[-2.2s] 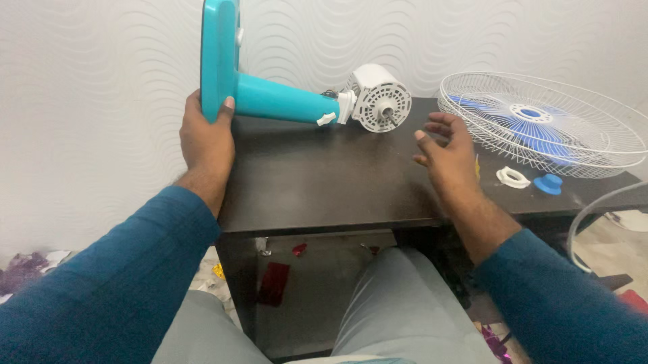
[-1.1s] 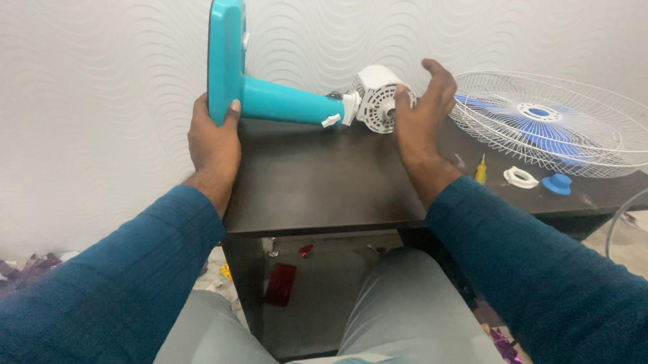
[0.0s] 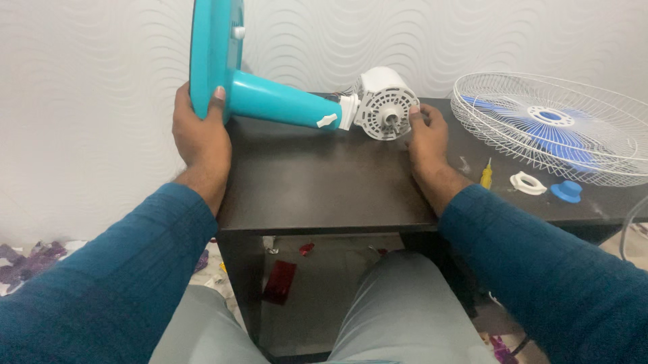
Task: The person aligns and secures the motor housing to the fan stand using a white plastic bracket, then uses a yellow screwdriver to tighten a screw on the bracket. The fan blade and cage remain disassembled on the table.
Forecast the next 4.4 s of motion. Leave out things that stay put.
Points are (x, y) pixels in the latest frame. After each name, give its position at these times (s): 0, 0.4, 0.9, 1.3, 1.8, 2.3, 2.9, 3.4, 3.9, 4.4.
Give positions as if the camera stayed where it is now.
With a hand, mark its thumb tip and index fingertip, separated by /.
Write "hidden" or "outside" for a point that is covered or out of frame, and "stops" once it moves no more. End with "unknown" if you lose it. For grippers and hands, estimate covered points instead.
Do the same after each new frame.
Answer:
teal fan stand: (240, 91) (241, 91) (241, 91) (240, 91) (236, 91) (240, 91) (244, 92) (254, 93) (267, 91) (253, 91)
white fan motor housing: (387, 104) (389, 107) (389, 107) (390, 104) (392, 103) (396, 101) (414, 99) (407, 99) (404, 97) (397, 97)
left hand: (218, 89)/(199, 81) (234, 98)/(198, 88) (235, 104)/(198, 83) (231, 101)/(196, 87) (224, 99)/(193, 89) (231, 100)/(194, 79) (231, 98)/(199, 80) (241, 100)/(212, 81) (254, 107)/(224, 84) (229, 107)/(193, 94)
right hand: (414, 108)/(417, 108) (418, 103)/(420, 108) (387, 113)/(412, 80) (381, 120)/(401, 81) (391, 125)/(393, 87) (399, 122)/(400, 86) (418, 115)/(432, 82) (406, 121)/(416, 83) (400, 120)/(414, 82) (386, 138)/(378, 113)

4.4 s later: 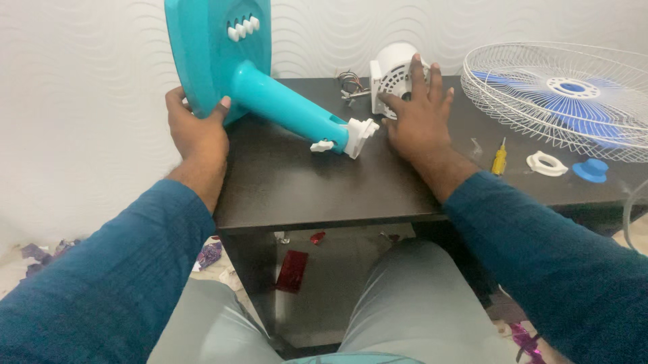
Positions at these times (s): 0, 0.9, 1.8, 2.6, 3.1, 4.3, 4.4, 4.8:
teal fan stand: (249, 84) (259, 71) (270, 70) (253, 84) (251, 80) (269, 72) (268, 72) (274, 72)
white fan motor housing: (397, 79) (400, 76) (391, 99) stops
white wing knob: (322, 147) (322, 147) (322, 147) (283, 164) (278, 158) (254, 136) (254, 135) (261, 133)
left hand: (227, 103)/(189, 92) (230, 83)/(194, 72) (306, 117)/(271, 74) (296, 148)/(271, 109) (291, 141)/(293, 109) (264, 128)/(261, 108) (261, 130)/(261, 113) (266, 132)/(265, 116)
right hand: (390, 124)/(380, 98) (391, 113)/(395, 85) (369, 108)/(369, 79) (328, 152)/(329, 130) (328, 149)/(333, 124) (329, 145)/(335, 134) stops

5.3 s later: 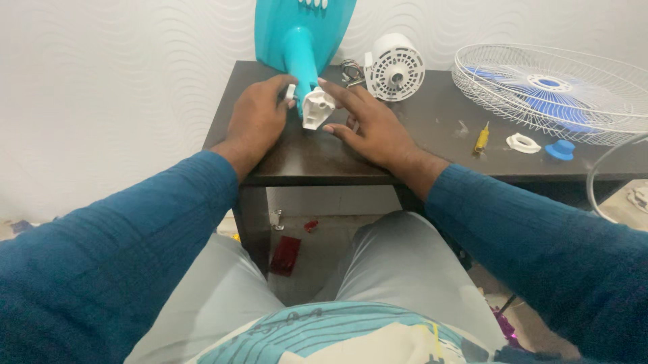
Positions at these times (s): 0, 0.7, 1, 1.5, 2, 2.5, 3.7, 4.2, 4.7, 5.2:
white wing knob: (291, 93) (299, 91) (313, 85) (312, 84) (314, 87) (309, 82) (309, 85) (307, 85) (305, 85) (304, 91)
left hand: (290, 100)/(293, 82) (292, 92)/(295, 74) (295, 95)/(289, 82) (309, 104)/(302, 79) (310, 104)/(301, 87) (311, 110)/(302, 98) (314, 102)/(304, 82) (309, 109)/(312, 73) (305, 109)/(311, 73) (302, 114)/(310, 77)
right hand: (327, 131)/(324, 81) (326, 136)/(323, 110) (332, 126)/(332, 111) (336, 112)/(341, 96) (322, 98)/(329, 82) (319, 101)/(318, 83) (312, 102)/(317, 80) (304, 112)/(304, 86) (305, 114)/(297, 95) (304, 119)/(296, 100)

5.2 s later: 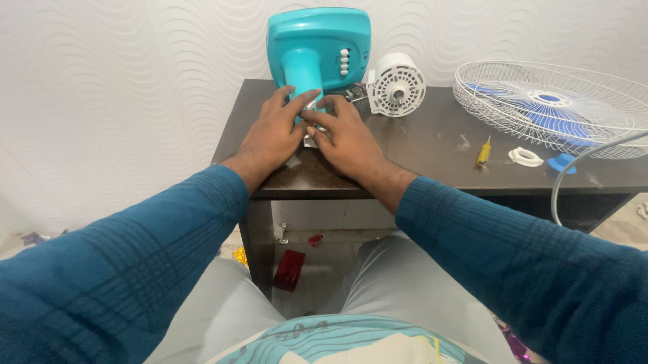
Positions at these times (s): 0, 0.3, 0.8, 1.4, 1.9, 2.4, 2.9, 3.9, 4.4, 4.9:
left hand: (309, 126)/(317, 91) (311, 121)/(302, 96) (311, 118)/(315, 92) (309, 125)/(316, 91) (310, 116)/(311, 103) (311, 119)/(307, 95) (309, 120)/(313, 91) (311, 122)/(306, 101) (312, 121)/(308, 107) (312, 124)/(309, 98)
right hand: (311, 131)/(303, 112) (314, 125)/(318, 110) (313, 130)/(311, 106) (312, 130)/(310, 112) (322, 119)/(325, 101) (318, 119)/(318, 106) (310, 122)/(312, 100) (323, 118)/(325, 107) (318, 122)/(319, 99) (328, 119)/(326, 105)

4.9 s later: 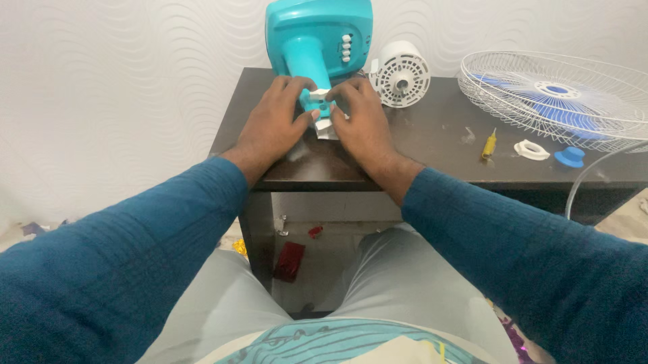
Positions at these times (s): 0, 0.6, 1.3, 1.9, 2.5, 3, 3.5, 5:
left hand: (316, 115)/(312, 88) (318, 115)/(313, 86) (319, 122)/(322, 79) (321, 119)/(320, 87) (319, 123)/(321, 85) (317, 122)/(312, 88) (314, 114)/(317, 96) (315, 113)/(315, 96)

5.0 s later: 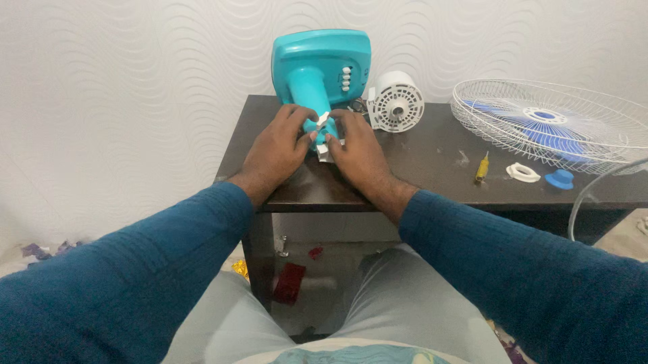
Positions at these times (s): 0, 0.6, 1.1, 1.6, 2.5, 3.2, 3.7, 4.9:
white wing knob: (323, 118) (325, 118) (318, 117) (315, 117) (310, 118) (311, 114) (307, 117) (315, 115)
right hand: (328, 137)/(333, 116) (337, 137)/(334, 113) (325, 141)/(324, 113) (320, 141)/(316, 120) (318, 141)/(317, 118) (316, 145)/(317, 118) (315, 145)/(313, 122) (316, 144)/(312, 121)

